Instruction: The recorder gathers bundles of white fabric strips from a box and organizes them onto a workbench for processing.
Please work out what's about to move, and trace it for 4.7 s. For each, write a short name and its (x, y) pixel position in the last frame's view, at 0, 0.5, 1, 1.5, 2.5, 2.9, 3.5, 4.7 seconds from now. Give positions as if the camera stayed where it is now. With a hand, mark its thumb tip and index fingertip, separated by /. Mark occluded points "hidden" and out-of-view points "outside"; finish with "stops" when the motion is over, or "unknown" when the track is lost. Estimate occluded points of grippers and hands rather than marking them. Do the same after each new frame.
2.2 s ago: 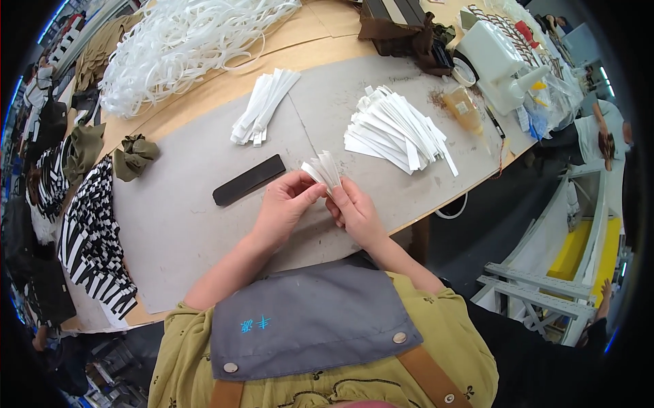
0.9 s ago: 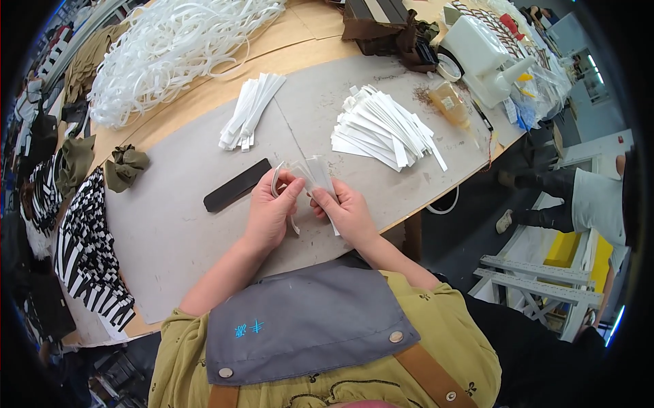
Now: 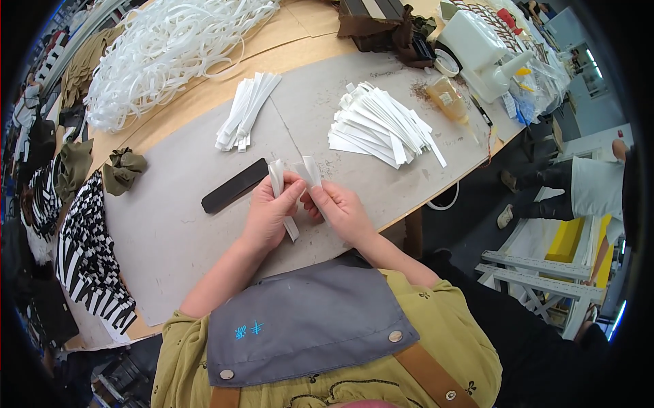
bundle of white fabric strips: hidden hidden hidden hidden hidden hidden (401, 98) (328, 185)
left hand: (298, 182)/(295, 178) (294, 178)/(296, 173) (275, 169)/(283, 178) (275, 168)/(284, 181) (285, 173)/(290, 183) stops
right hand: (316, 188)/(307, 201) (308, 193)/(301, 201) (424, 146)/(434, 134) (437, 148)/(438, 146) (394, 116)/(400, 110) (386, 118)/(394, 111) (400, 111)/(408, 107) (317, 185)/(312, 187)

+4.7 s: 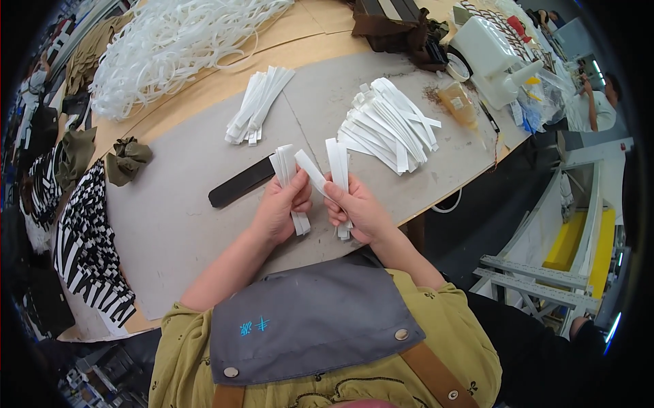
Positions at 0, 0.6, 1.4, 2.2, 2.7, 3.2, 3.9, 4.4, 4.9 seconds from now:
left hand: (301, 172)/(302, 176) (301, 167)/(306, 176) (304, 172)/(305, 178) (299, 173)/(307, 173) (304, 177)/(303, 171) (301, 177)/(307, 173) (303, 175)/(304, 170) (304, 177)/(308, 174) (317, 186)/(316, 171)

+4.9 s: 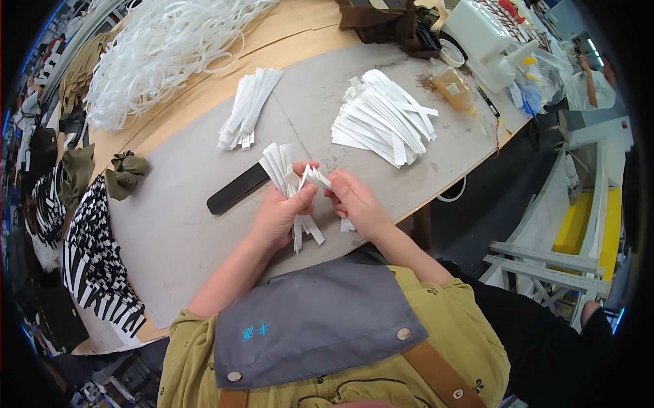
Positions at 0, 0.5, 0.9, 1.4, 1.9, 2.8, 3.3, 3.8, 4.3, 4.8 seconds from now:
bundle of white fabric strips: (289, 187) (287, 187) (286, 187) (285, 187) (285, 187) (296, 193) (287, 110) (286, 100) stops
left hand: (313, 186)/(312, 170) (315, 189)/(310, 179) (313, 184)/(310, 178) (309, 182)/(306, 181) (311, 183)/(305, 181) (320, 195)/(322, 179) (300, 130)/(284, 108) (295, 137)/(292, 105) (328, 213)/(335, 201) (331, 215)/(336, 203)
right hand: (337, 176)/(327, 194) (325, 186)/(322, 195) (329, 181)/(318, 193) (331, 179)/(318, 194) (326, 186)/(311, 179) (329, 188)/(314, 166) (339, 188)/(336, 159) (370, 171)/(373, 153) (400, 117)/(407, 105) (417, 110)/(421, 106)

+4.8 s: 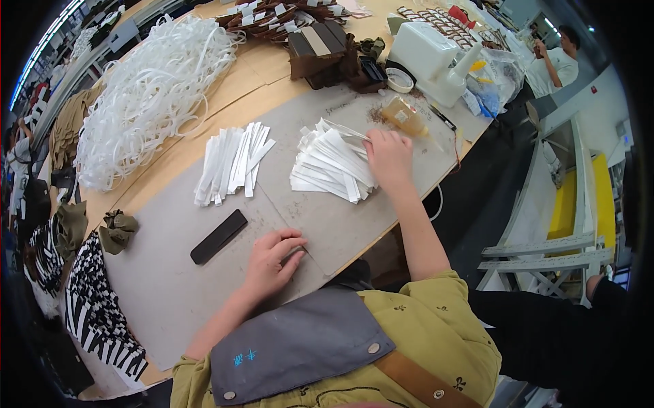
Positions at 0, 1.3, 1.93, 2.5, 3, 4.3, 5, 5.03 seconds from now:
bundle of white fabric strips: (353, 134) (290, 216) (285, 224) (288, 228) (253, 246) (254, 246) (247, 242) (246, 242)
bundle of white fabric strips: hidden hidden hidden hidden hidden (348, 145) (285, 218) (285, 219)
left hand: (300, 256)/(302, 244) (228, 226)/(235, 231) (239, 224)/(247, 219) (234, 227)/(245, 226) (260, 232)/(260, 229) (249, 227)/(263, 235) (261, 232)/(264, 223) (262, 232)/(265, 223)
right hand: (367, 145)/(370, 140) (288, 226)/(284, 229) (278, 238)/(277, 242) (282, 228)/(275, 236) (278, 236)/(281, 252) (356, 159)/(362, 153) (290, 223)/(284, 235) (288, 225)/(283, 236)

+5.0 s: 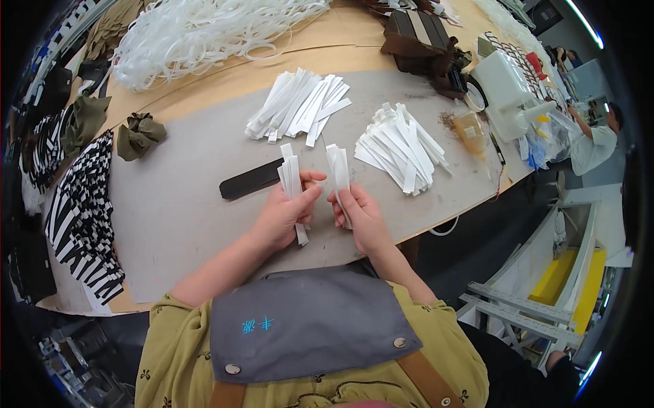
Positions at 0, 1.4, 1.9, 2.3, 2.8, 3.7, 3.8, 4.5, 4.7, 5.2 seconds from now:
bundle of white fabric strips: (340, 182) (341, 185) (321, 187) (335, 183) (336, 182) (327, 184) stops
left hand: (317, 187)/(319, 178) (304, 178)/(305, 184) (320, 188)/(314, 188) (320, 189)/(322, 181) (316, 185)/(325, 183) (313, 184)/(313, 179) (313, 184)/(313, 179) (309, 183)/(306, 176) (313, 187)/(307, 185) (306, 180)/(305, 180)
right hand: (343, 189)/(331, 198) (339, 190)/(326, 197) (323, 203)/(324, 198) (336, 196)/(329, 201) (335, 194)/(326, 198) (324, 202)/(324, 209) (326, 199)/(325, 210) (324, 202)/(327, 206) (323, 202)/(326, 207) (334, 193)/(325, 205)

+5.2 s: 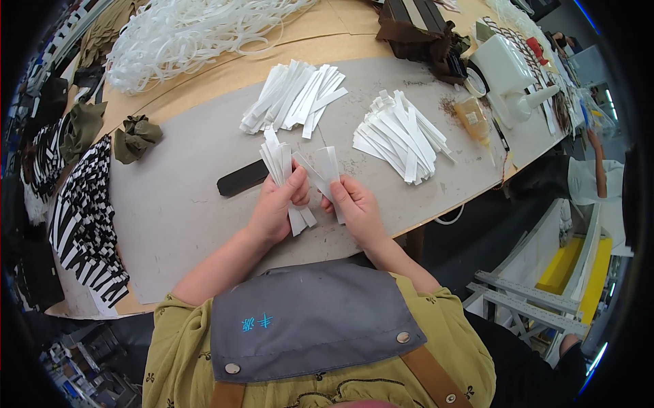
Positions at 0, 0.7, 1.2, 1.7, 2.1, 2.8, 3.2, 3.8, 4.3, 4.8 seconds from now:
bundle of white fabric strips: (285, 182) (283, 180) (290, 182) (293, 180) (295, 181) (294, 179) (288, 191) (287, 220) (279, 199) (269, 188)
bundle of white fabric strips: hidden hidden hidden hidden (411, 129) (408, 153) (377, 190) (346, 213) (336, 188) (340, 178)
left hand: (303, 173)/(303, 172) (287, 162)/(295, 169) (303, 173)/(303, 173) (300, 168)/(306, 173) (300, 165)/(307, 167) (308, 164)/(309, 170) (307, 178)/(312, 180) (306, 205)/(310, 202) (302, 187)/(297, 187) (282, 171)/(282, 167)
right hand: (333, 185)/(325, 197) (330, 185)/(322, 191) (329, 193)/(329, 189) (413, 146)/(424, 137) (408, 142)/(416, 135) (416, 146)/(406, 144) (363, 188)/(352, 179) (340, 206)/(318, 204) (324, 190)/(313, 193) (325, 179)/(312, 190)

